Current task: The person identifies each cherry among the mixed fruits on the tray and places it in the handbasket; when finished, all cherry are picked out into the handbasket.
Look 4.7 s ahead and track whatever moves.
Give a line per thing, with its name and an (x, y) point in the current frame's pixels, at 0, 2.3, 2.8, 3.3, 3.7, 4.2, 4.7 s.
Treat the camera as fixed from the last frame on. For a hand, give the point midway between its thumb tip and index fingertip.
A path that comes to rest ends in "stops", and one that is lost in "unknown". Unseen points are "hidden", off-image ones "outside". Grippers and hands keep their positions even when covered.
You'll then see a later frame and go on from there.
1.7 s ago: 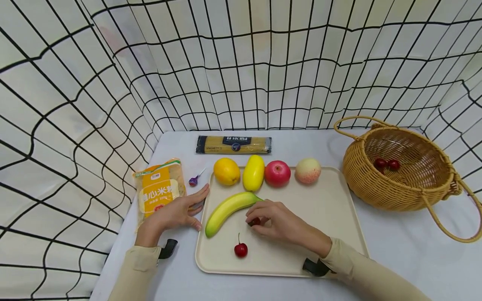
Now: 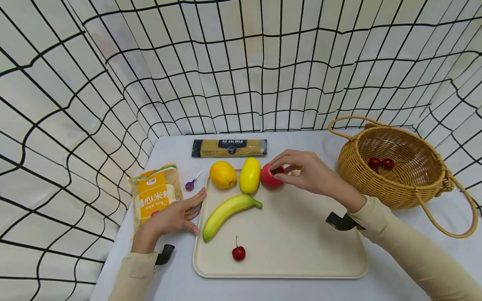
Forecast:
dark red cherry: (277, 171) hidden hidden hidden (367, 163) stops

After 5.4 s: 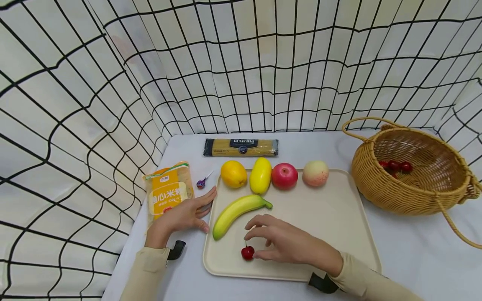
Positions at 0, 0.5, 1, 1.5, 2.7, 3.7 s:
dark red cherry: (248, 253) (247, 253) (247, 254) (250, 252) (284, 200) (354, 141)
right hand: (242, 248) (233, 256) (233, 257) (235, 254) (270, 206) (340, 147)

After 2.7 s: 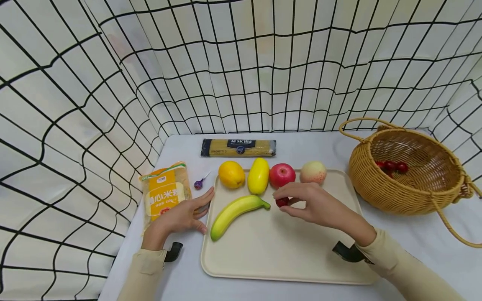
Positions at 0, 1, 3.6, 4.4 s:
dark red cherry: (282, 201) (352, 142) hidden hidden
right hand: (268, 207) (338, 148) unknown

